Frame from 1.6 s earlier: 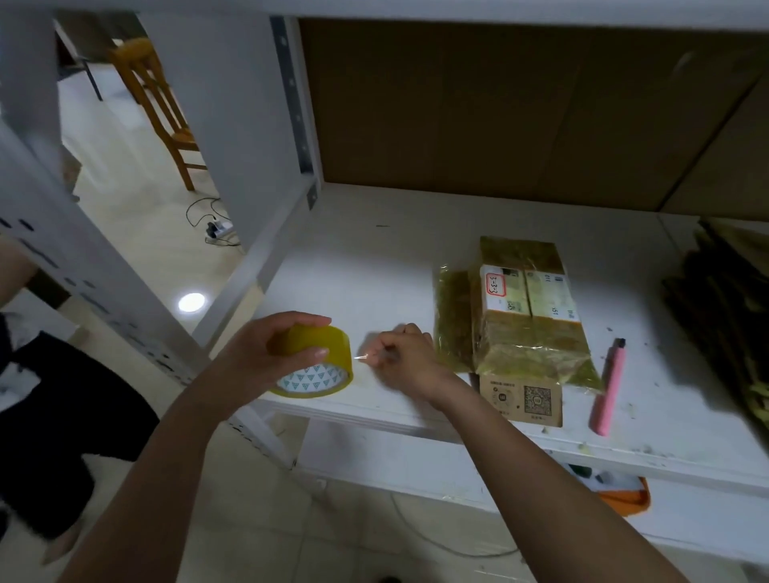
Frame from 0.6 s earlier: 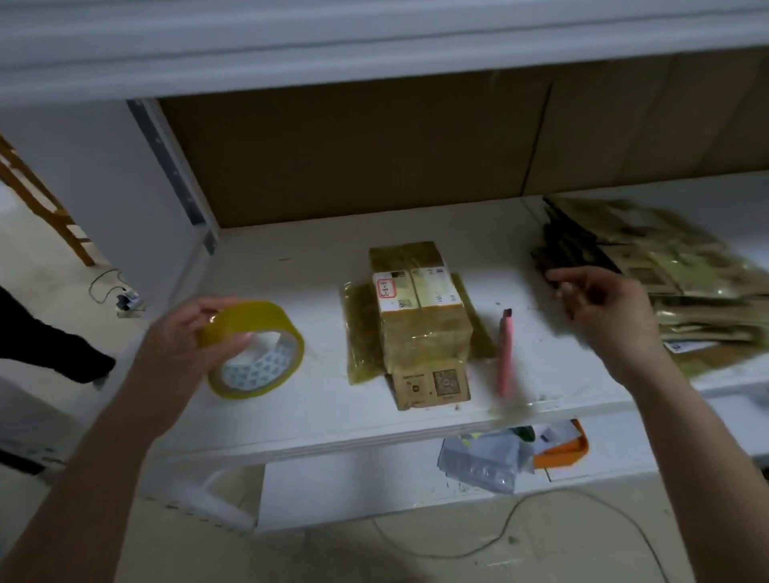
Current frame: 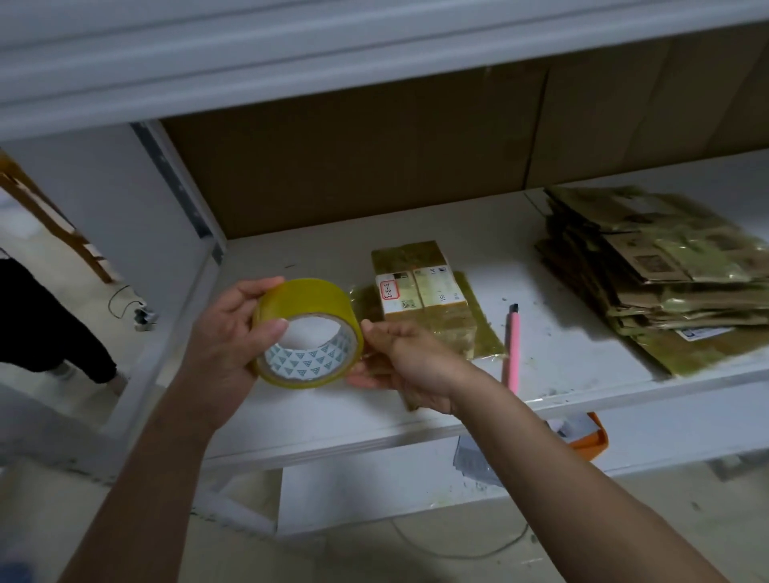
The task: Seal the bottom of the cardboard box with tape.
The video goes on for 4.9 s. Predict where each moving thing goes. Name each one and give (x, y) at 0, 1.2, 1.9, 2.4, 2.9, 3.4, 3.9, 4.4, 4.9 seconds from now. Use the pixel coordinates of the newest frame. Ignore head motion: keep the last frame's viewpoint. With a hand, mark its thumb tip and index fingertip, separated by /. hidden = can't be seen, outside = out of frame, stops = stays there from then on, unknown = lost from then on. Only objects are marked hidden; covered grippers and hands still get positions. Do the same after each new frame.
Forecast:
yellow tape roll: (308, 333) (341, 328) (347, 337) (339, 344) (345, 368) (345, 354) (356, 370) (355, 375) (360, 383)
left hand: (293, 332)/(286, 284) (319, 333)/(331, 324) (342, 334)/(343, 353) (326, 335)/(322, 365) (345, 354)/(346, 365) (338, 387)/(334, 380) (300, 333)/(319, 318) (329, 327)/(349, 328) (368, 324)/(365, 329)
right hand: (359, 327)/(342, 346) (356, 341)/(348, 338) (360, 335)/(358, 354) (348, 347)/(351, 359) (350, 344)/(352, 344) (399, 294)/(395, 308) (341, 315)/(343, 323) (346, 308)/(344, 312) (409, 319)/(379, 287)

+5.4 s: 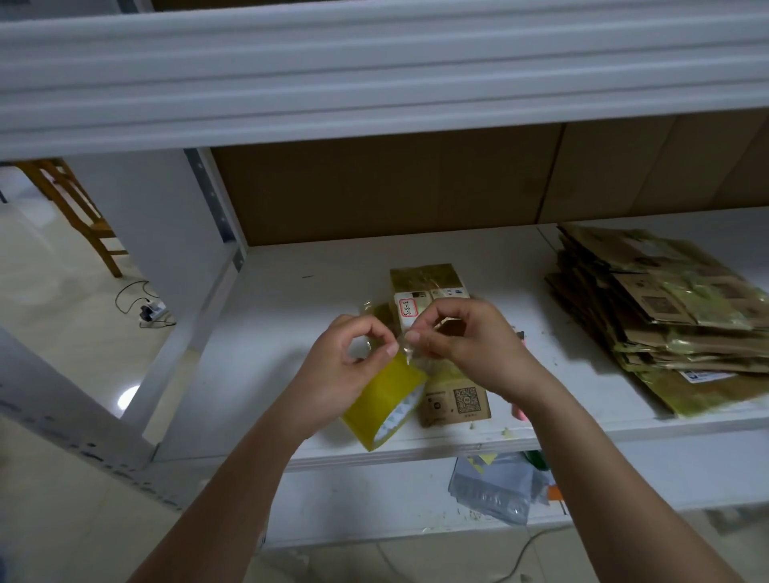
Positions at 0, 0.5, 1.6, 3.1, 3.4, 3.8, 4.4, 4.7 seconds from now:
yellow tape roll: (384, 404) (395, 365) (370, 370) (370, 379) (367, 379) (366, 385) (349, 407) (341, 406)
left hand: (396, 343)/(398, 345) (404, 408)/(385, 341) (412, 360)/(421, 325) (409, 370)/(417, 341) (411, 372)/(415, 340) (395, 357)/(392, 349) (379, 353)/(373, 363) (379, 355)/(374, 364)
right hand: (407, 334)/(411, 337) (429, 306)/(447, 320) (494, 320)/(496, 338) (438, 370)/(454, 327) (422, 390)/(426, 337) (423, 376)/(423, 349) (426, 359)/(425, 354) (430, 362)/(425, 354)

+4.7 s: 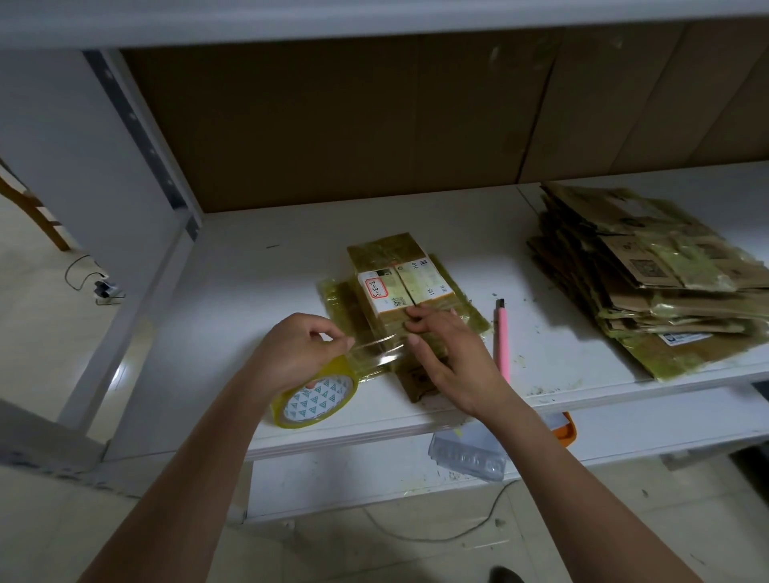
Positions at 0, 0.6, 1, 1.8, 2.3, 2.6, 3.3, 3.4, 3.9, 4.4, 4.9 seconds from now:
yellow tape roll: (314, 391) (311, 391) (314, 391) (313, 390) (300, 390) (304, 391) (303, 393) (298, 395) (268, 408) (193, 398) (213, 389)
pink utility knife: (502, 343) (496, 342) (522, 351) (421, 359) (425, 367) (462, 335) (506, 344) (496, 348) stops
left hand: (354, 333)/(348, 343) (349, 336)/(347, 344) (348, 335)/(346, 344) (347, 333)/(341, 350) (337, 336)/(336, 348) (338, 335)/(336, 348) (336, 336)/(336, 350) (327, 337)/(327, 352) (284, 360)/(292, 350) (211, 365)/(184, 388) (237, 337)/(217, 334)
right hand: (410, 339)/(404, 330) (505, 365)/(487, 345) (514, 354)/(517, 335) (392, 351)/(389, 348) (395, 362)/(403, 372) (426, 323)/(423, 320) (490, 335)/(478, 314) (411, 355)/(403, 354) (306, 365)/(307, 379) (265, 347)/(281, 362) (276, 359)/(282, 313)

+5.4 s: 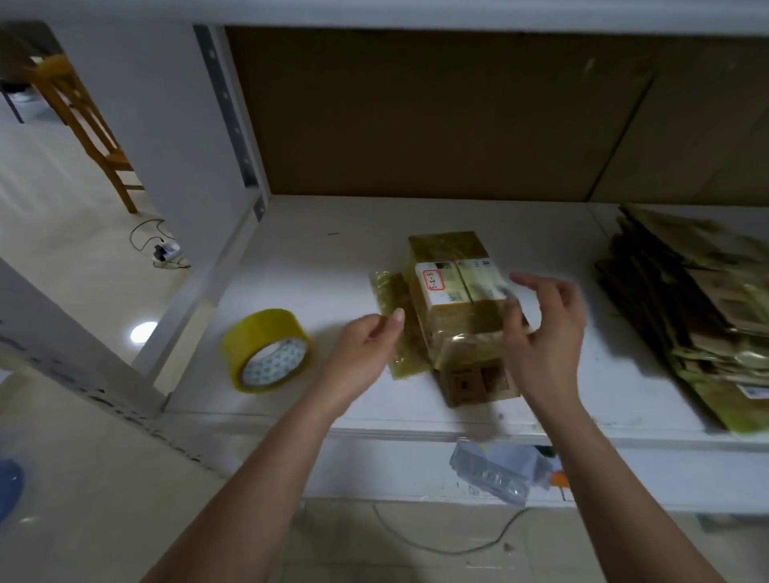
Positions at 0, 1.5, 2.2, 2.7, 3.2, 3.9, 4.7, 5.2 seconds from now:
small cardboard box with red-stamped label: (460, 307) (465, 316) (465, 318) (467, 318) (467, 318) (466, 319) (476, 214) (451, 290)
left hand: (401, 310)/(404, 338) (466, 353)/(457, 322) (424, 363)/(462, 328) (445, 362)/(457, 323) (462, 357)/(466, 322) (458, 347)/(455, 322) (382, 190)/(439, 212) (405, 316)/(417, 309)
right hand: (513, 298)/(507, 280) (474, 349)/(495, 311) (521, 350)/(495, 316) (504, 358)/(498, 317) (492, 354)/(496, 318) (488, 339)/(492, 316) (567, 217)/(582, 188) (478, 340)/(500, 290)

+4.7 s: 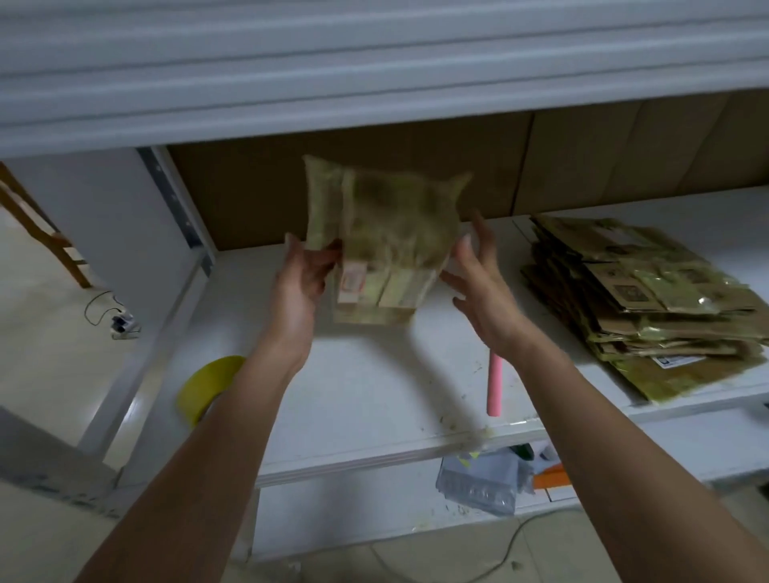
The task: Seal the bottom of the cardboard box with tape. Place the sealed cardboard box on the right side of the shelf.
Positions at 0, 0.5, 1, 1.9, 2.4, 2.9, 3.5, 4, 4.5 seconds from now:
small cardboard box with red-stamped label: (384, 246) (384, 317) (387, 317) (573, 219) outside outside outside outside outside
left hand: (295, 238)/(348, 251) (344, 348)/(355, 339) (346, 351)/(360, 347) (483, 272)/(501, 237) outside/(755, 247) (749, 291)/(711, 256) (722, 290)/(686, 258) (717, 290)/(679, 258) (727, 251)/(705, 230)
right hand: (451, 240)/(470, 212) (411, 358)/(426, 309) (409, 363)/(416, 336) (644, 228)/(647, 229) outside outside outside outside outside

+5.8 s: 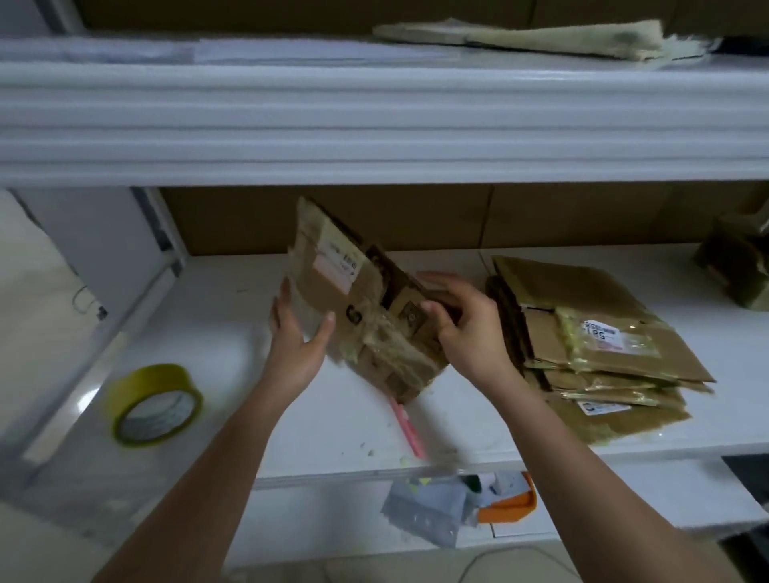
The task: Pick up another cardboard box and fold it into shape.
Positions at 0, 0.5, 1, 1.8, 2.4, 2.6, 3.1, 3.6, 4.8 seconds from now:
cardboard box with barcode label and black logo: (367, 303) (279, 317) (288, 322) (234, 335) (300, 324) (308, 345) (324, 367) (328, 361) (337, 394)
left hand: (332, 309)/(286, 275) (227, 312)/(177, 279) (227, 315)/(219, 293) (207, 334)/(214, 300) (262, 319)/(254, 293) (265, 346)/(271, 315) (280, 365)/(286, 368) (295, 360)/(250, 280) (287, 370)/(292, 353)
right hand: (428, 302)/(419, 274) (353, 284)/(346, 253) (335, 305)/(355, 264) (324, 332)/(311, 319) (386, 315)/(379, 295) (385, 339)/(380, 315) (380, 357)/(373, 353) (385, 350)/(408, 280) (394, 361)/(385, 342)

